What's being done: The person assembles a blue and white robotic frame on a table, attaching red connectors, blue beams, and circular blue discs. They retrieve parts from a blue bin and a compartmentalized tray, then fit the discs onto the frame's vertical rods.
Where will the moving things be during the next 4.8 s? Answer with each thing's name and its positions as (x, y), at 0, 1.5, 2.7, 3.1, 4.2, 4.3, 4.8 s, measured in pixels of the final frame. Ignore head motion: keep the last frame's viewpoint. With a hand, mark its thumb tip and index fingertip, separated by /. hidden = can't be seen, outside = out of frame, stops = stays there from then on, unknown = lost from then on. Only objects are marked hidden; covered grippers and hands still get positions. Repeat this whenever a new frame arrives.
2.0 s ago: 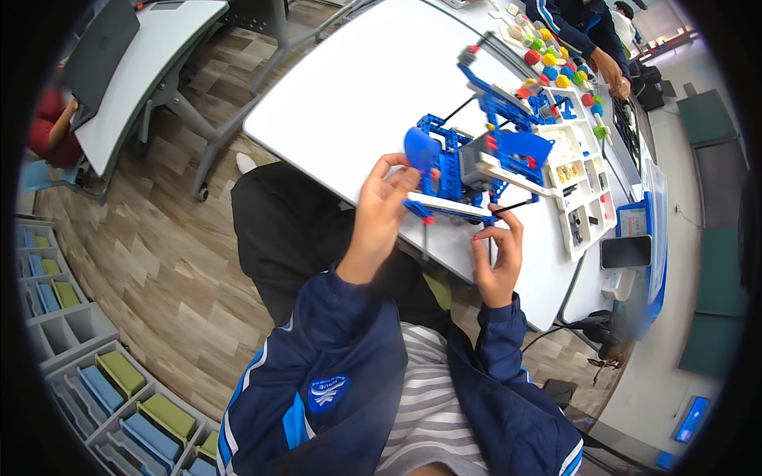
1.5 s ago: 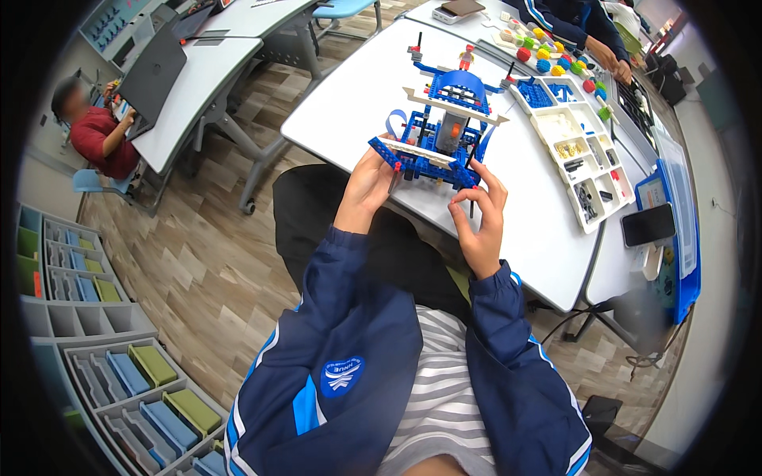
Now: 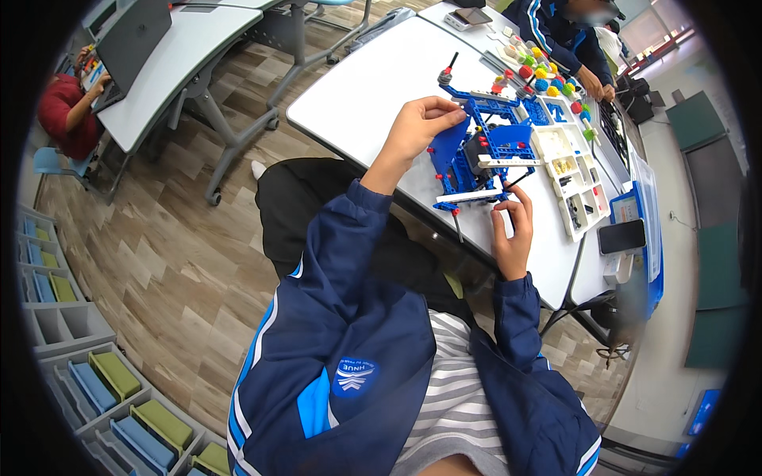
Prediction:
blue and white robot frame: (486, 149) (492, 164) (475, 127) (474, 137) (484, 142) stops
left hand: (464, 116)/(461, 112) (480, 131)/(488, 125) (459, 141)/(458, 133) (451, 133)/(447, 125) (470, 134)/(462, 125) (469, 134)/(461, 127) (467, 139)/(462, 129)
right hand: (497, 213)/(498, 210) (555, 157)/(553, 139) (481, 154)/(481, 115) (491, 131)/(478, 106) (495, 140)/(488, 117) stops

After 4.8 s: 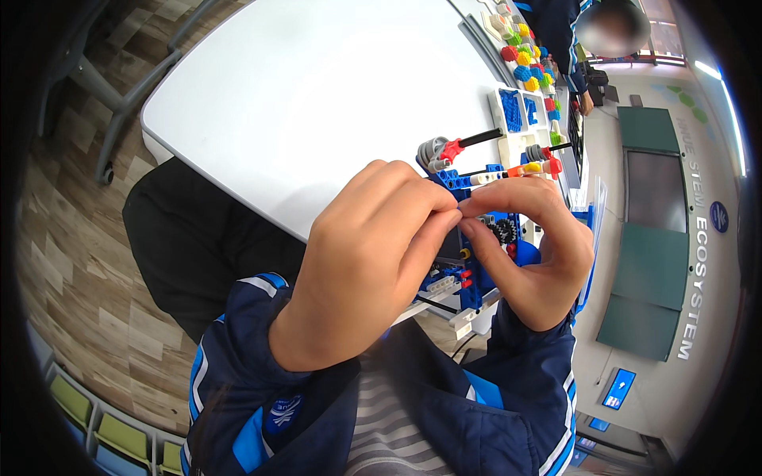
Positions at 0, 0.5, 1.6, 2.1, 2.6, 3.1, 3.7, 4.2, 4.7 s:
small red connector pin: (462, 201) (463, 208) hidden hidden hidden (456, 214) (457, 203) (448, 206) (440, 209)
left hand: (441, 217)/(439, 208) (442, 220)/(438, 211) (433, 218)/(433, 197) (442, 209)/(434, 193) (442, 202)/(429, 197) (439, 203)/(425, 198) (447, 206)/(428, 204) (463, 214)/(446, 175) (451, 212)/(443, 171)
right hand: (478, 223)/(485, 196) (509, 218)/(498, 191) (480, 226)/(462, 197) (477, 224)/(465, 205) (474, 225)/(467, 206) (497, 220)/(485, 197) (496, 221)/(486, 201) (507, 231)/(484, 203) (566, 216)/(545, 200)

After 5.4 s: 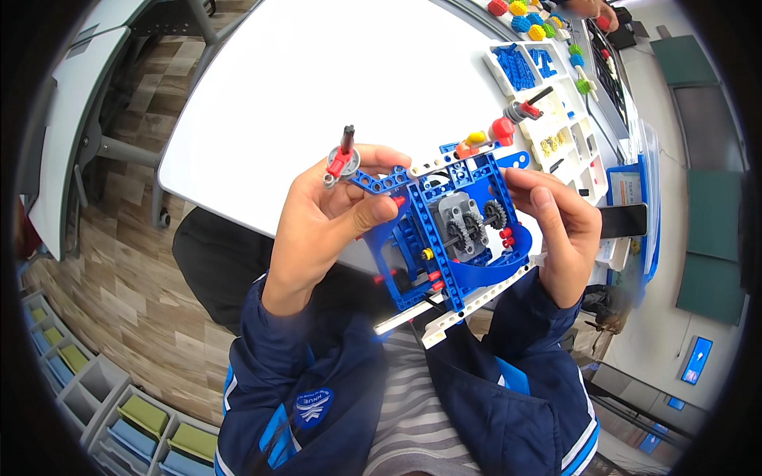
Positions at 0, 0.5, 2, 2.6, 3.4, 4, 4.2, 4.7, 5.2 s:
blue and white robot frame: (445, 226) (441, 227) (413, 191) (414, 192) (412, 193) (413, 194) (412, 191) (414, 190) (449, 176)
small red connector pin: (399, 201) (390, 195) hidden hidden hidden hidden hidden hidden (437, 122)
left hand: (406, 208)/(401, 162) (376, 220)/(367, 150) (304, 228)/(327, 205) (305, 226)/(327, 202) (290, 237)/(328, 204) (314, 244)/(335, 215) (339, 240)/(339, 202) (301, 253)/(328, 181) (391, 290)/(417, 240)
right hand: (537, 187)/(513, 170) (562, 187)/(532, 182) (457, 162)/(484, 115) (465, 156)/(472, 114) (451, 152)/(466, 108) (447, 154)/(460, 108) (449, 153)/(459, 106) (453, 147)/(462, 101) (479, 115)/(467, 100)

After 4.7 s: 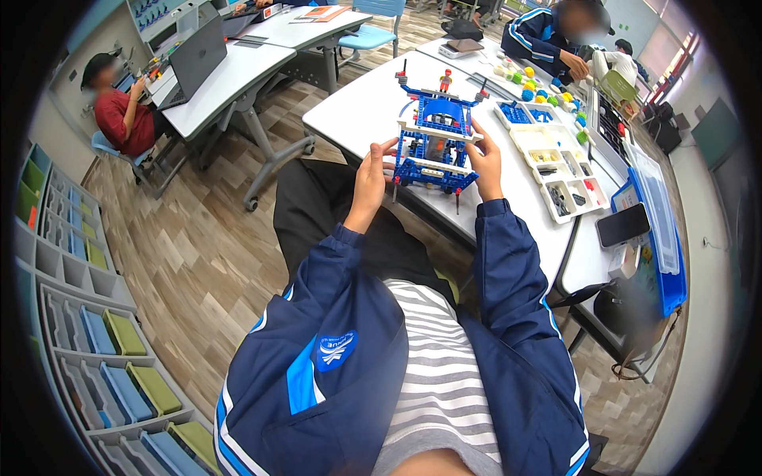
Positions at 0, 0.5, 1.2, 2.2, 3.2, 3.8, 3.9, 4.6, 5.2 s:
blue and white robot frame: (436, 140) (457, 141) (452, 140) (445, 145) (448, 145) (448, 145) (448, 144) (443, 142) (445, 136)
small red connector pin: hidden (442, 97) (425, 103) (416, 106) hidden hidden hidden (416, 104) hidden
left hand: (373, 143)/(395, 140) (412, 161)/(433, 158) (407, 169)/(415, 170) (408, 144)/(400, 138) (405, 166)/(418, 172) (408, 169)/(420, 169) (408, 169)/(419, 167) (416, 108)/(411, 103) (421, 103)/(415, 100)
right hand: (465, 140)/(470, 117) (487, 134)/(482, 130) (484, 136)/(481, 126) (483, 131)/(478, 125) (321, 393)/(381, 430) (319, 394)/(385, 438) (322, 395)/(388, 439) (488, 146)/(503, 146) (469, 102)/(466, 113)

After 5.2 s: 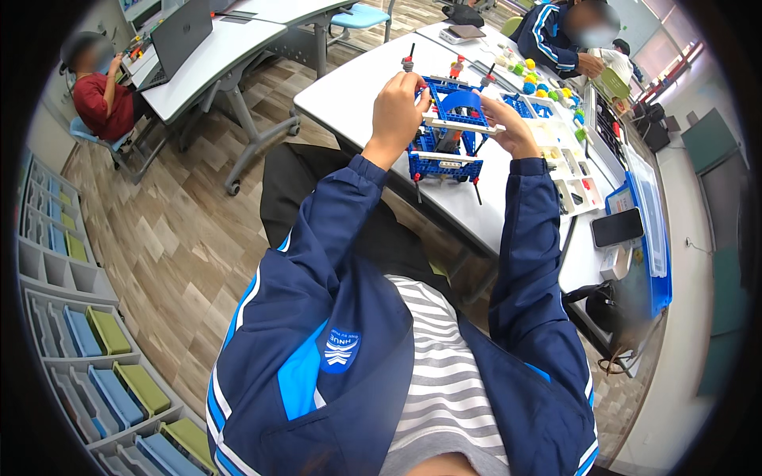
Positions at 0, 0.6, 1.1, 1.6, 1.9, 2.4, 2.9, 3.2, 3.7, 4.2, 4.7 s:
small red connector pin: hidden hidden (417, 87) (419, 88) (419, 90) hidden hidden hidden hidden hidden (389, 114)
left hand: (427, 90)/(420, 87) (421, 85)/(419, 81) (422, 71)/(418, 80) (415, 79)/(424, 88) (416, 81)/(424, 85) (418, 82)/(425, 86) (428, 82)/(418, 84) (428, 78)/(425, 87) (426, 84)/(427, 91) (412, 73)/(409, 81) (416, 67)/(414, 85)
right hand: (475, 92)/(471, 103) (471, 87)/(459, 94) (472, 90)/(460, 93) (470, 91)/(457, 93) (471, 91)/(459, 92) (473, 91)/(460, 95) (471, 91)/(458, 95) (470, 87)/(457, 92) (467, 90)/(457, 94) (481, 91)/(468, 92) (470, 89)/(459, 94)

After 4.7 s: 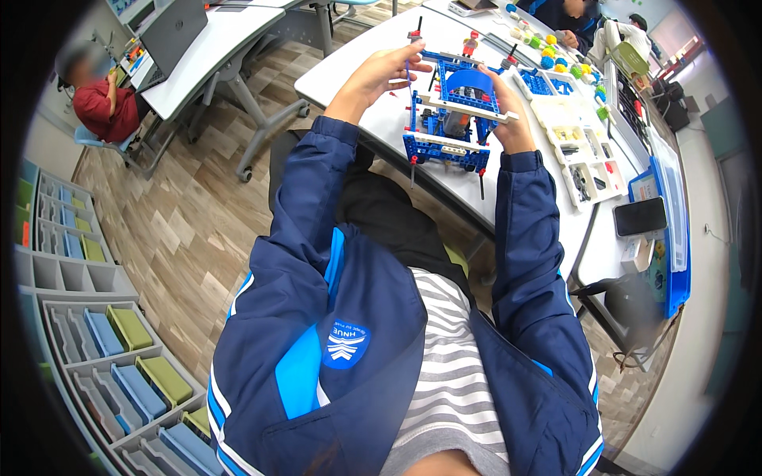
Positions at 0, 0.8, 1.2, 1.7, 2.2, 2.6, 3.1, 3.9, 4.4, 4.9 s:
blue and white robot frame: (455, 113) (455, 115) (457, 113) (457, 116) (454, 123) (453, 117) (452, 116) (453, 99) (453, 99) (448, 93)
left hand: (422, 44)/(422, 63) (408, 114)/(408, 106) (392, 90)/(390, 80) (401, 65)/(401, 69) (379, 103)/(388, 99) (380, 109)/(391, 101) (388, 110)/(395, 112) (385, 93)/(386, 92) (385, 83)/(383, 76) (402, 92)/(401, 93)
right hand: (484, 65)/(472, 71) (488, 68)/(474, 70) (495, 73)/(482, 73) (524, 100)/(510, 101) (515, 127)/(507, 121) (509, 129)/(504, 121) (504, 126)/(497, 120) (509, 120)/(505, 110) (512, 114)/(504, 101) (494, 103)/(485, 94)

